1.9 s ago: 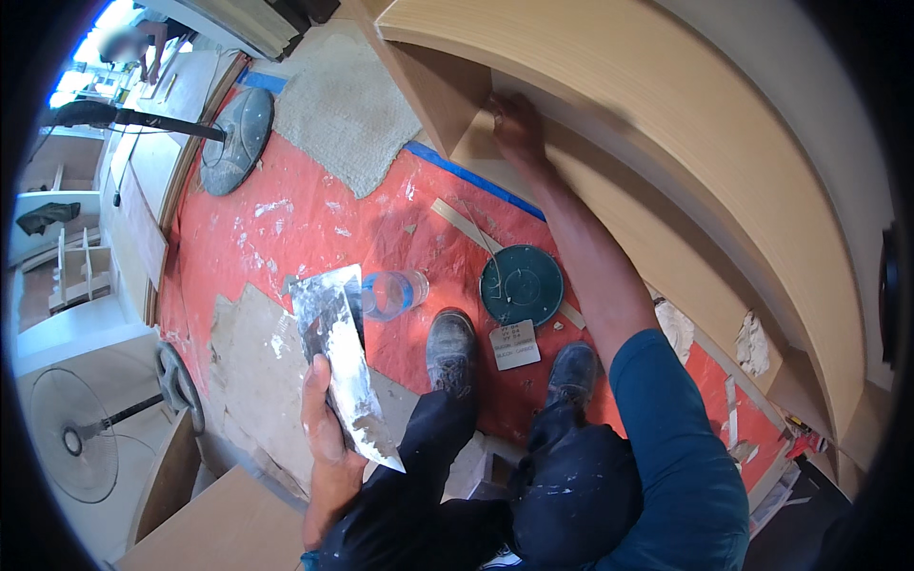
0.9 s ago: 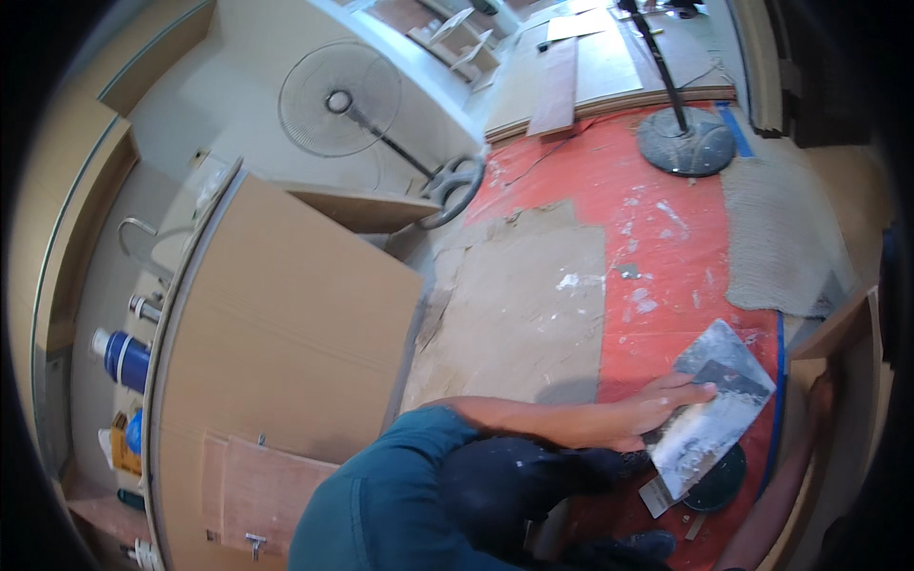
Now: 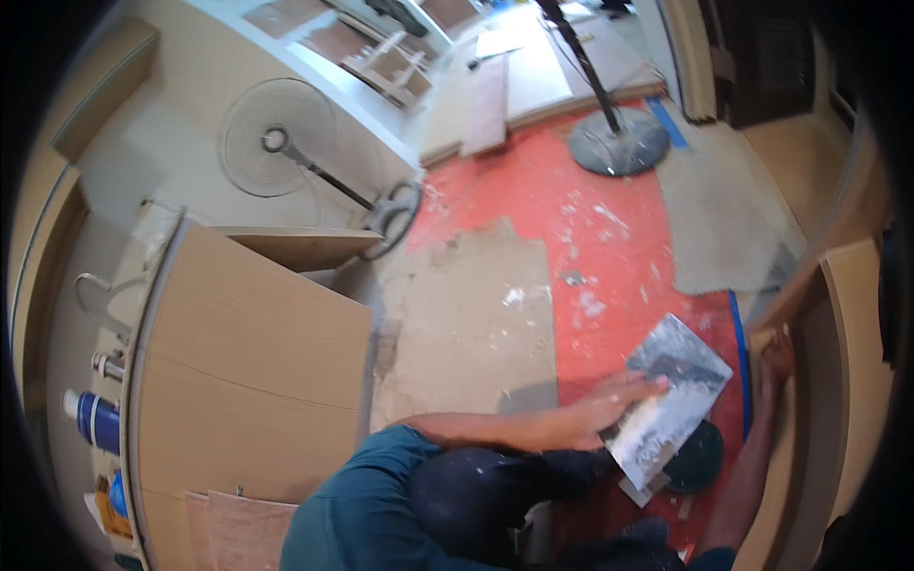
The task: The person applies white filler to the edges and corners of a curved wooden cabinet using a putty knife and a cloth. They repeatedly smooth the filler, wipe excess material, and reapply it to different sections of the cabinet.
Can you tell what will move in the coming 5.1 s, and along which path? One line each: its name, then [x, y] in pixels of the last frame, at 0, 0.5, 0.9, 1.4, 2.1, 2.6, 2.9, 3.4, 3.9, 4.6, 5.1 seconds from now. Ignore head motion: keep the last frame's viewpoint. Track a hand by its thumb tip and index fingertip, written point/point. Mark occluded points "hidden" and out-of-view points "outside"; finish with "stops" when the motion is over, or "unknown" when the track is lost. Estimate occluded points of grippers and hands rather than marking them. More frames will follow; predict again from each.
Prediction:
metal putty blade with white filler: [664, 414] [644, 423] [625, 414] [620, 413] [629, 417] [634, 419] [633, 418] [645, 414] [769, 351] [173, 3] [232, 43]
gray metal scraper blade: [683, 347] [689, 361] [667, 356] [665, 354] [674, 360] [678, 360] [674, 359] [676, 348] [752, 241] hidden [184, 52]
left hand: [662, 383]/[663, 384] [650, 388]/[660, 396] [632, 378]/[641, 385] [625, 376]/[637, 386] [637, 381]/[646, 389] [640, 384]/[651, 390] [640, 381]/[649, 389] [642, 374]/[659, 389] [748, 286]/[761, 320] [129, 52]/[147, 25] [160, 112]/[186, 109]
right hand: [769, 328]/[770, 325] [745, 346]/[744, 341] [782, 329]/[786, 319] [754, 340]/[754, 334] [746, 343]/[746, 343] [752, 344]/[752, 340] [737, 342]/[738, 342] [744, 343]/[745, 344] [815, 351]/[804, 332] unknown

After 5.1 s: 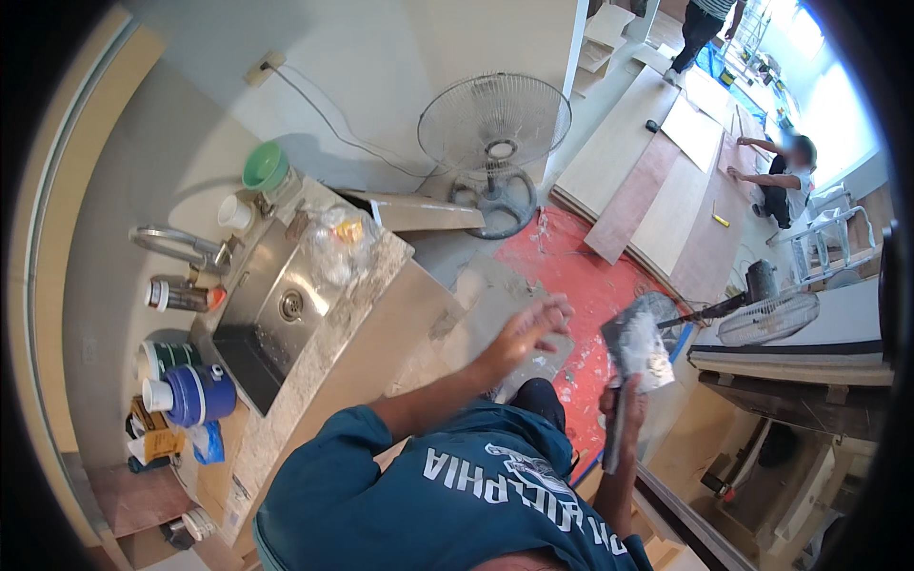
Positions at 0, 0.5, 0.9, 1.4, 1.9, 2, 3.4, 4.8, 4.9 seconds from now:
metal putty blade with white filler: [638, 348] [672, 294] [656, 368] [651, 349] [650, 354] [647, 362] [662, 343] [541, 536] [540, 537]
gray metal scraper blade: [615, 425] [653, 345] [617, 399] [610, 375] [606, 378] [605, 380] [620, 359] [518, 513] [518, 515]
pedestal fan with open spoked base: [496, 164] [491, 146] [480, 163] [483, 162] [506, 166] [510, 160] [530, 152] [584, 128] [584, 128]
left hand: [556, 315]/[565, 302] [487, 55]/[486, 64] [495, 98]/[487, 107] [479, 102]/[480, 109] [493, 120]/[491, 114] [497, 119]/[496, 112] [499, 146]/[497, 151] [805, 328]/[803, 291] [809, 329]/[806, 286]
right hand: [636, 375]/[614, 386] [676, 306]/[656, 312] [657, 375]/[637, 372] [649, 354]/[623, 358] [646, 360]/[620, 360] [642, 367]/[617, 368] [659, 348]/[632, 347] [540, 535]/[536, 517] [542, 538]/[539, 521]

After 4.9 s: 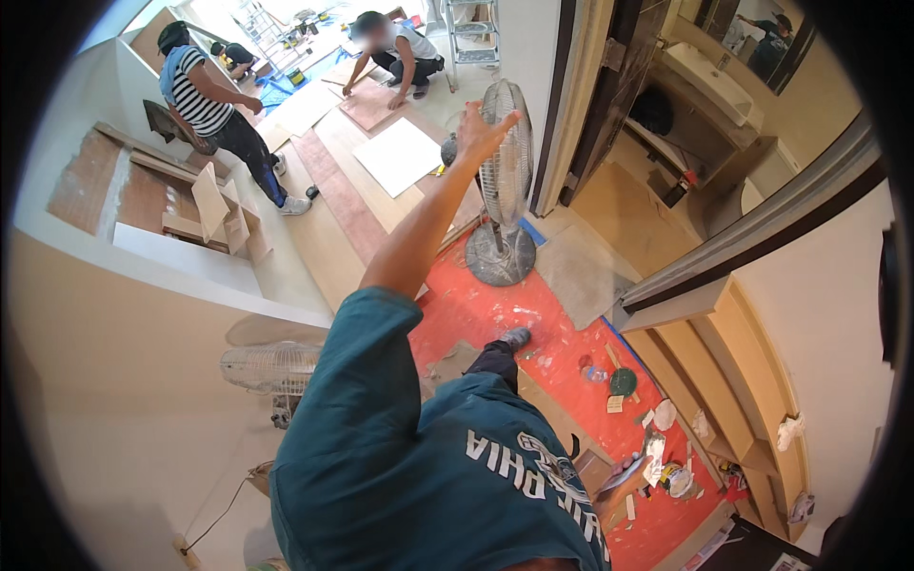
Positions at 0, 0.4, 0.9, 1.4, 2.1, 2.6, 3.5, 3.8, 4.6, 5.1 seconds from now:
metal putty blade with white filler: [653, 458] [672, 428] [661, 393] [664, 392] [657, 399] [658, 402] [671, 392] [670, 404] [655, 403] [653, 410]
gray metal scraper blade: [621, 477] [641, 444] [628, 412] [635, 407] [624, 417] [622, 418] [640, 409] [638, 420] [622, 418] [619, 420]
pedestal fan with solid round base: [500, 168] [495, 175] [507, 177] [515, 179] [495, 179] [491, 174] [492, 179] [485, 173] [501, 187] [497, 184]
left hand: [517, 117]/[470, 105] [519, 122]/[478, 103] [539, 137]/[503, 101] [531, 105]/[503, 107] [482, 105]/[482, 116] [485, 98]/[485, 111] [503, 93]/[478, 99] [505, 81]/[471, 76] [537, 150]/[530, 108] [538, 146]/[522, 104]
right hand: [653, 458]/[636, 455] [668, 427]/[651, 425] [660, 399]/[642, 396] [666, 391]/[647, 394] [656, 401]/[640, 399] [658, 402]/[637, 402] [672, 394]/[652, 392] [670, 406]/[651, 403] [655, 407]/[636, 403] [654, 411]/[634, 405]

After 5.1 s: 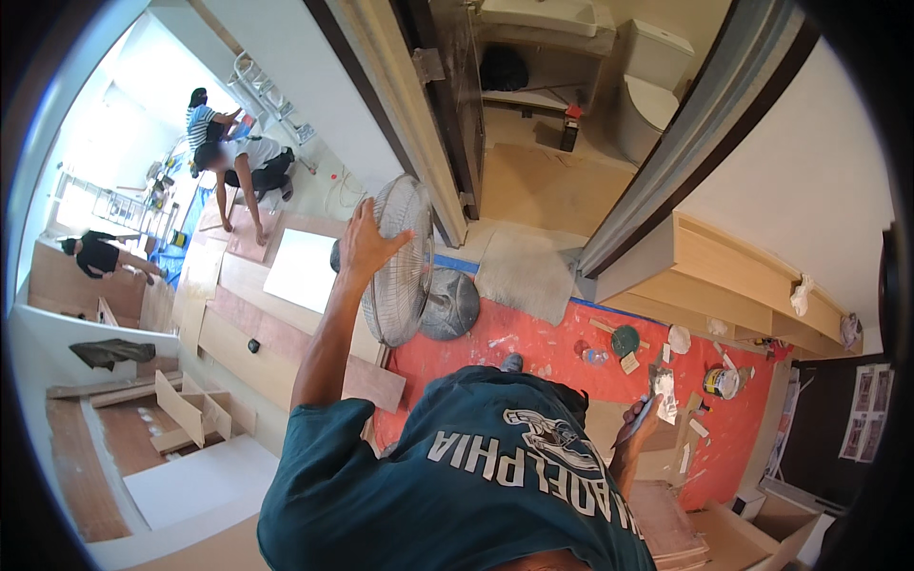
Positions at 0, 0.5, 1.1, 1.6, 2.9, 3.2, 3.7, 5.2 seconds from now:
metal putty blade with white filler: [663, 394] [662, 399] [670, 424] [708, 462] [698, 362] [689, 366] [653, 364] [651, 364]
gray metal scraper blade: [636, 421] [635, 425] [639, 437] [678, 487] [710, 393] [686, 347] [644, 344] [644, 345]
pedestal fan with solid round base: [400, 263] [387, 260] [368, 274] stops
left hand: [408, 235]/[366, 198] [396, 231]/[352, 197] [568, 312]/[569, 314] [679, 420]/[674, 420] [692, 339]/[696, 338] [681, 343]/[683, 349] [646, 348]/[649, 351] [644, 353]/[647, 351]
right hand: [664, 396]/[643, 399] [662, 400]/[641, 405] [666, 426]/[645, 431] [705, 465]/[689, 464] [712, 372]/[707, 375] [664, 353]/[665, 351] [638, 344]/[633, 334] [671, 357]/[667, 348]

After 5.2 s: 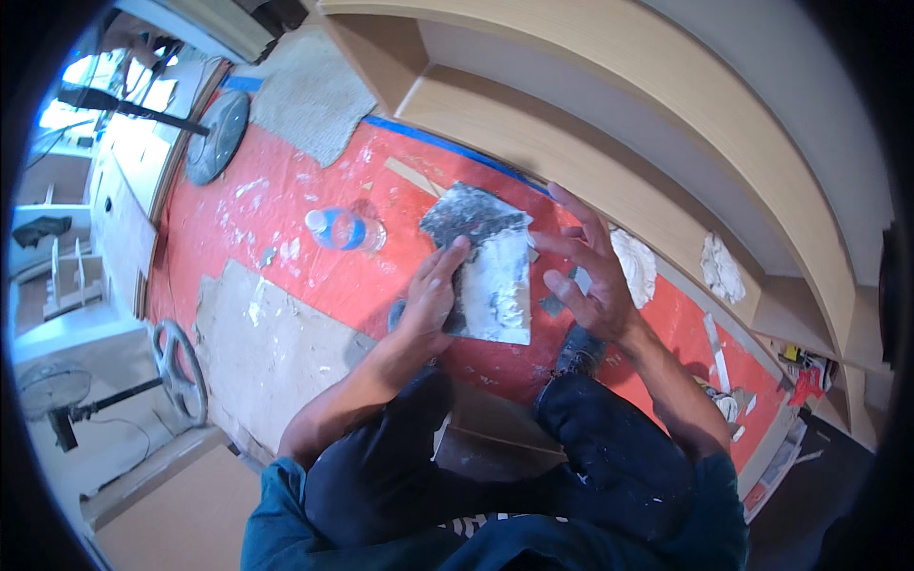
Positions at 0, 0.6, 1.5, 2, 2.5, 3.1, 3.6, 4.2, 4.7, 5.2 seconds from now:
metal putty blade with white filler: [490, 285] [527, 273] [509, 255] [495, 273] [478, 267] [479, 266] [475, 263] [502, 286] [527, 290] [516, 287]
gray metal scraper blade: [468, 217] [497, 225] [481, 202] [472, 202] [452, 190] [449, 182] [441, 179] [477, 199] [514, 208] [499, 201]
left hand: [462, 240]/[487, 244] [494, 230]/[523, 238] [475, 226]/[511, 225] [463, 234]/[499, 230] [446, 229]/[480, 218] [444, 227]/[480, 217] [436, 220]/[469, 220] [474, 233]/[496, 241] [506, 239]/[531, 249] [491, 235]/[515, 247]
right hand: [555, 277]/[538, 236] [536, 297]/[526, 273] [510, 286]/[507, 248] [504, 305]/[512, 271] [488, 289]/[499, 263] [487, 304]/[492, 250] [488, 296]/[492, 231] [547, 311]/[539, 292] [548, 305]/[551, 290] [535, 297]/[535, 291]

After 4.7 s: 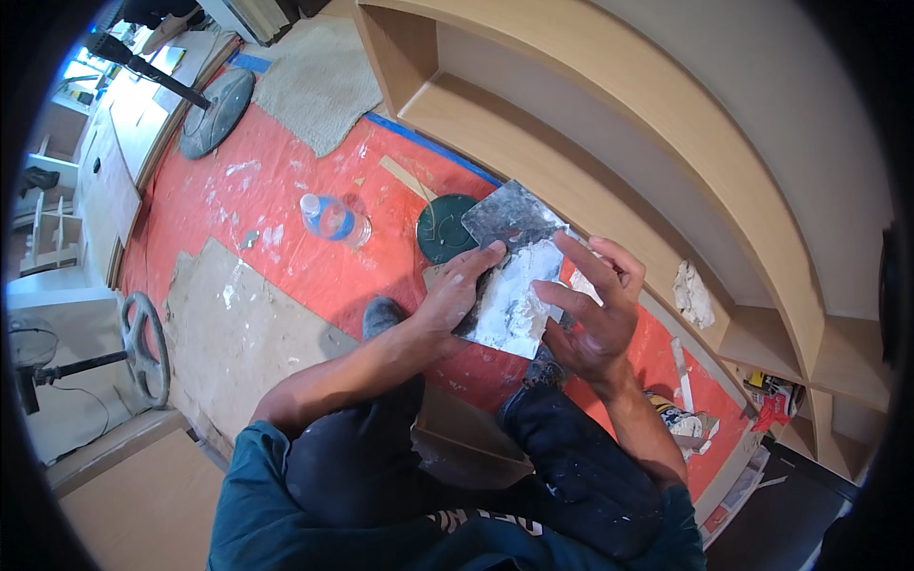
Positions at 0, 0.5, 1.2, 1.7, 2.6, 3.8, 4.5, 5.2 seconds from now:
metal putty blade with white filler: [513, 294] [502, 290] [502, 284] [501, 285] [514, 301] [445, 289] [407, 289] [388, 305]
gray metal scraper blade: [510, 216] [496, 206] [489, 196] [489, 192] [515, 224] [472, 220] [450, 219] [419, 237]
left hand: [499, 243]/[520, 256] [485, 237]/[505, 253] [479, 230]/[505, 244] [476, 227]/[505, 242] [502, 248]/[522, 261] [439, 245]/[443, 251] [397, 249]/[415, 245] [376, 264]/[385, 267]
right hand: [533, 309]/[539, 293] [522, 299]/[526, 291] [521, 286]/[534, 281] [509, 286]/[524, 278] [561, 324]/[565, 307] [736, 314]/[738, 309] [731, 332]/[734, 330] [735, 332]/[737, 330]

